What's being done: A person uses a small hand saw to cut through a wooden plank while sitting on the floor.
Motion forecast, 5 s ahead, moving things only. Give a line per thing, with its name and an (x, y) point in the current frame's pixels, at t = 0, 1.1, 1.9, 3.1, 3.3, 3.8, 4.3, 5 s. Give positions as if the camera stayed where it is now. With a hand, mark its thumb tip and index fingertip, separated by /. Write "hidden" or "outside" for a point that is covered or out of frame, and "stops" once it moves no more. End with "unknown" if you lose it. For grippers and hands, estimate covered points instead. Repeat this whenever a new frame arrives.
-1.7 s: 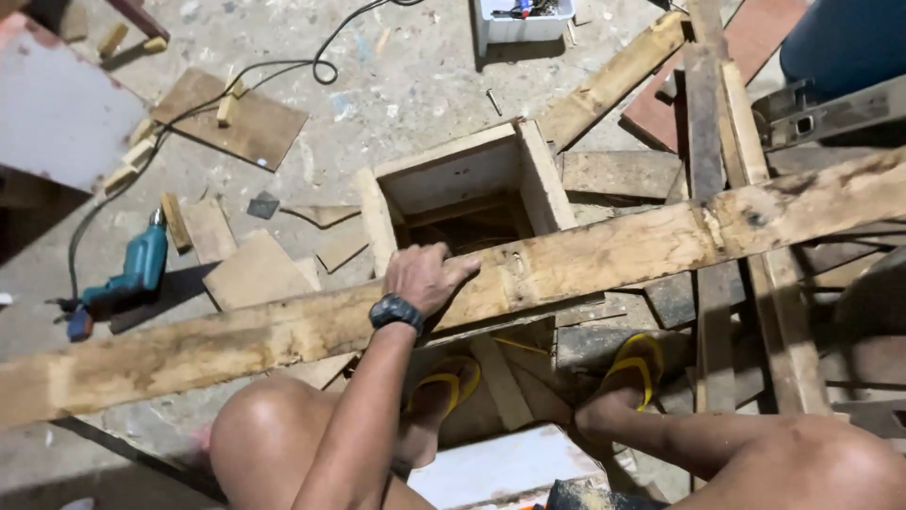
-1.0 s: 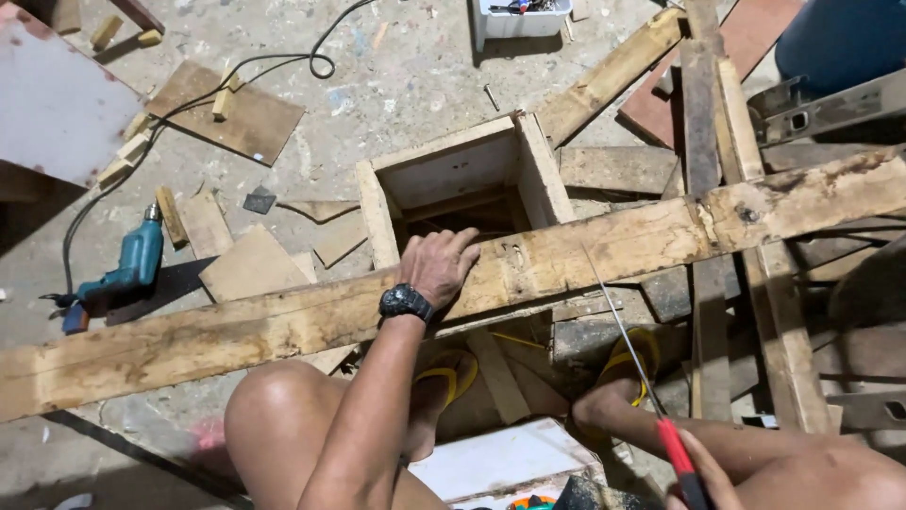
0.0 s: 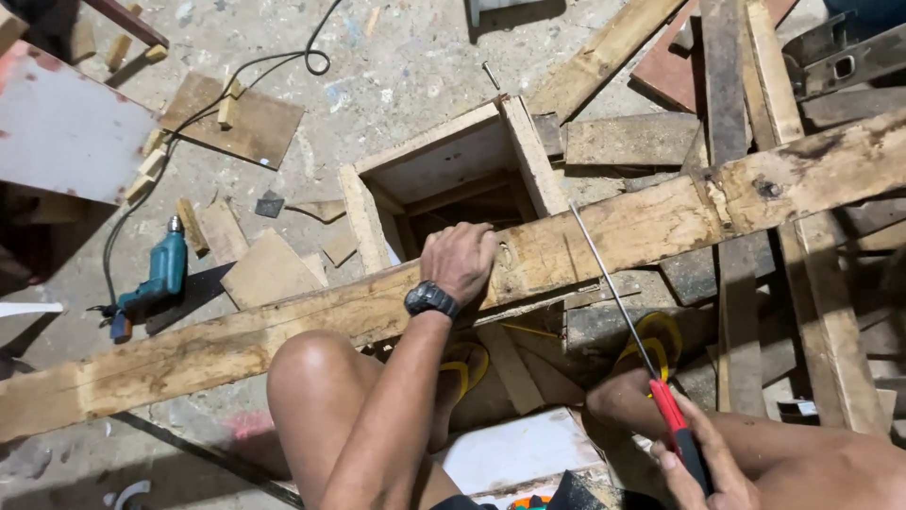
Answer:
small hand saw with red and black handle: (654, 377) (605, 332) (640, 345) (598, 326) (636, 328) (592, 311) (654, 326) (583, 333)
left hand: (490, 232)/(489, 229) (508, 232)/(501, 245) (509, 233)/(499, 244) (522, 226)/(508, 237) (512, 225)/(505, 224) (515, 228)/(506, 236) (513, 221)/(499, 244) (515, 229)/(493, 268)
right hand: (680, 463)/(680, 386) (616, 418)/(634, 360) (649, 429)/(666, 374) (606, 416)/(625, 357) (637, 430)/(666, 363) (603, 390)/(619, 342) (658, 411)/(678, 363) (591, 403)/(610, 366)

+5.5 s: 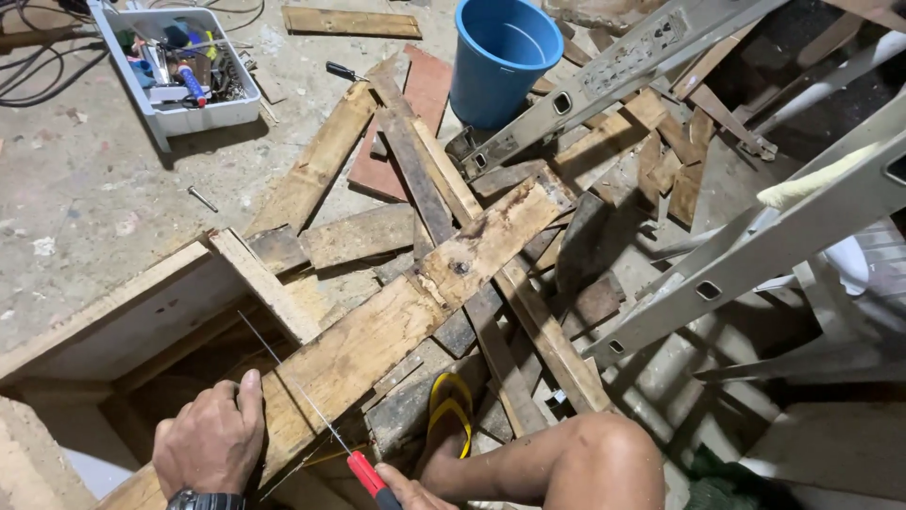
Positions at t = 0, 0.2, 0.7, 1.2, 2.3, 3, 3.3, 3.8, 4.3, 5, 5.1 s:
small hand saw with red and black handle: (350, 452) (347, 451) (374, 407) (388, 401) (324, 434) (302, 420) (300, 418) (342, 449) (285, 408) (278, 399) (280, 399)
long wooden plank: (195, 468) (163, 494) (196, 471) stops
left hand: (244, 376)/(231, 423) (234, 376)/(220, 413) (241, 380)/(240, 399) (235, 381)/(236, 385) (246, 380)/(241, 393) (246, 378)/(240, 407) (248, 377)/(244, 408) (249, 378)/(244, 408) (248, 379)/(239, 406) (249, 363)/(248, 395) (244, 367)/(243, 390)
right hand: (398, 469)/(385, 486) (391, 496)/(410, 461) (406, 486)/(405, 426) (415, 474)/(411, 418) (354, 499)/(356, 438) (333, 486)/(330, 425) (328, 478)/(324, 419) outside/(370, 455) (318, 470)/(309, 410) (304, 463)/(295, 402) (312, 467)/(302, 407)

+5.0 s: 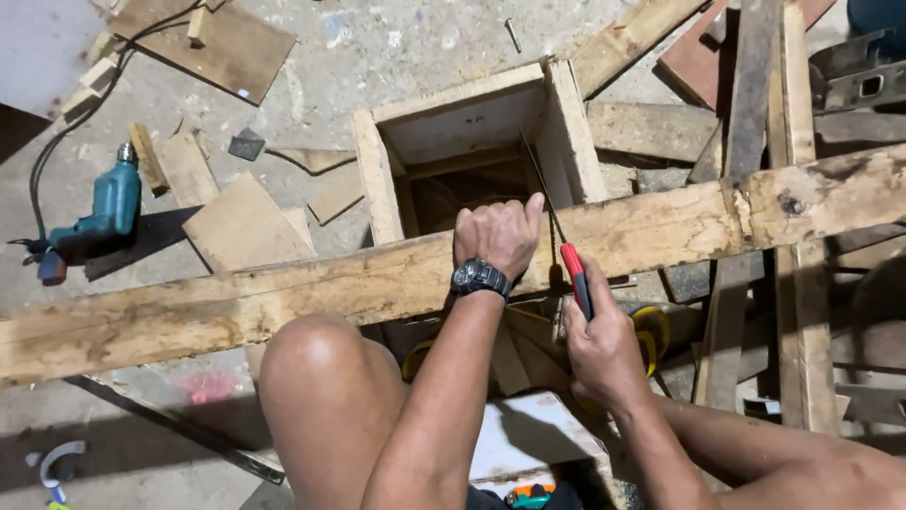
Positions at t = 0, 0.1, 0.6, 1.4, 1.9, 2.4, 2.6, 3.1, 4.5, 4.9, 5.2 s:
small hand saw with red and black handle: (565, 244) (566, 245) (578, 262) (565, 230) (602, 336) (587, 304) (601, 319) (607, 329) (561, 226) (594, 328) (573, 251)
long wooden plank: (464, 264) (465, 263) (471, 265) (464, 265) (463, 269) (463, 266) (465, 269) (466, 270) (453, 271) (447, 271) (453, 274)
right hand: (563, 311)/(575, 255) (569, 319)/(579, 263) (583, 330)/(597, 276) (565, 294)/(577, 243) (603, 399)/(618, 344) (590, 384)/(604, 325) (603, 388)/(616, 332) (613, 413)/(631, 354) (563, 282)/(568, 227) (596, 391)/(603, 327) (579, 302)/(585, 247)

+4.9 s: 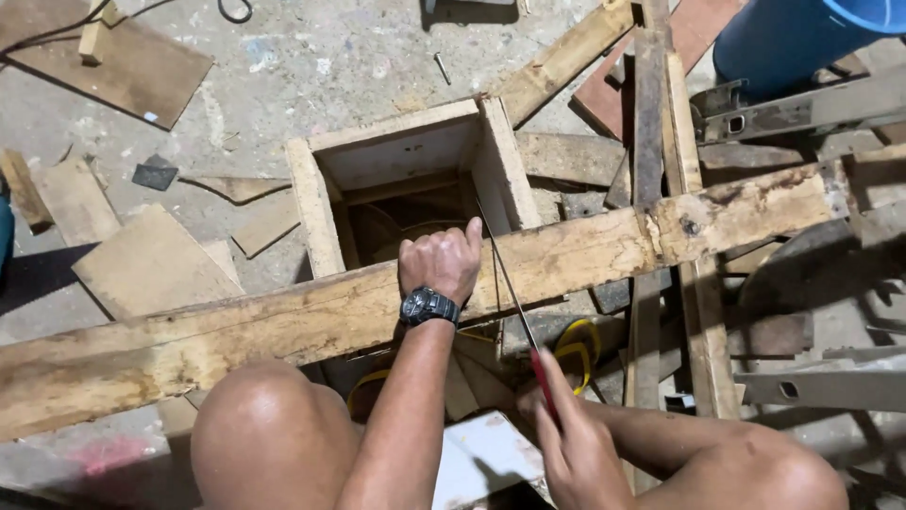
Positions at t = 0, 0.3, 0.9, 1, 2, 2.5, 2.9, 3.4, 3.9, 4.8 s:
small hand saw with red and black handle: (534, 348) (509, 276) (531, 340) (517, 299) (516, 308) (496, 254) (538, 363) (506, 285) (497, 252) (489, 259)
right hand: (539, 410)/(541, 347) (518, 324)/(520, 272) (536, 400)/(537, 342) (522, 351)/(524, 299) (521, 365)/(527, 308) (501, 301)/(500, 253) (539, 425)/(545, 360) (514, 341)/(515, 286) (503, 302)/(500, 251) (498, 312)/(500, 266)

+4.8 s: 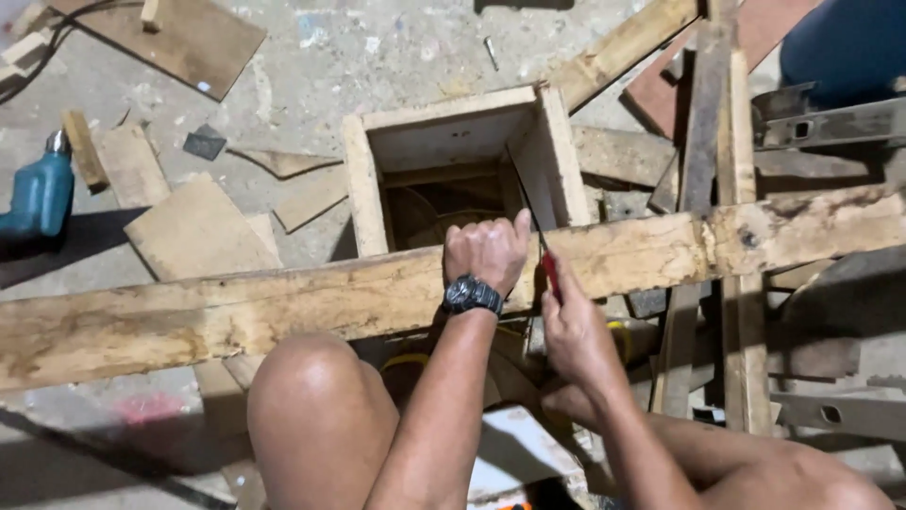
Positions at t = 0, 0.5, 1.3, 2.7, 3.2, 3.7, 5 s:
small hand saw with red and black handle: (545, 252) (557, 275) (549, 252) (556, 237) (586, 328) (595, 348) (584, 348)
left hand: (520, 215)/(499, 252) (527, 213)/(504, 248) (523, 216)/(501, 258) (542, 306)/(525, 225) (541, 300)/(519, 222) (544, 302)/(524, 224) (539, 307)/(517, 227)
right hand: (551, 306)/(554, 259) (561, 322)/(560, 272) (553, 298)/(560, 251) (556, 281)/(561, 238) (590, 374)/(592, 318) (602, 408)/(606, 348) (589, 414)/(597, 353)

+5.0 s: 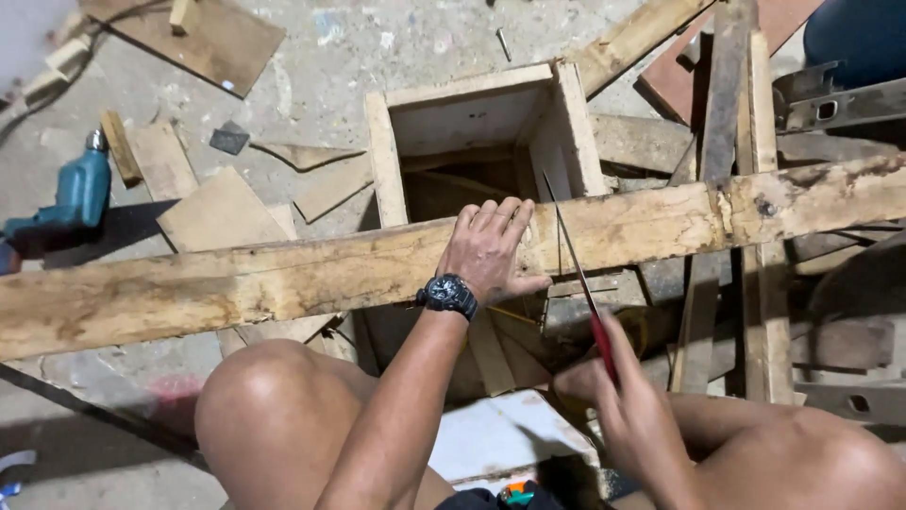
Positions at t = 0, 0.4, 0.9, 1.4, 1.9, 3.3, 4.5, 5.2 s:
small hand saw with red and black handle: (595, 316) (562, 225) (594, 314) (582, 296) (561, 228) (570, 246) (564, 222) (566, 227)
right hand: (600, 380)/(607, 321) (560, 272)/(561, 223) (596, 372)/(605, 312) (586, 357)/(596, 303) (561, 277)/(563, 230) (568, 295)/(575, 245) (562, 267)/(565, 224) (571, 278)/(574, 235)

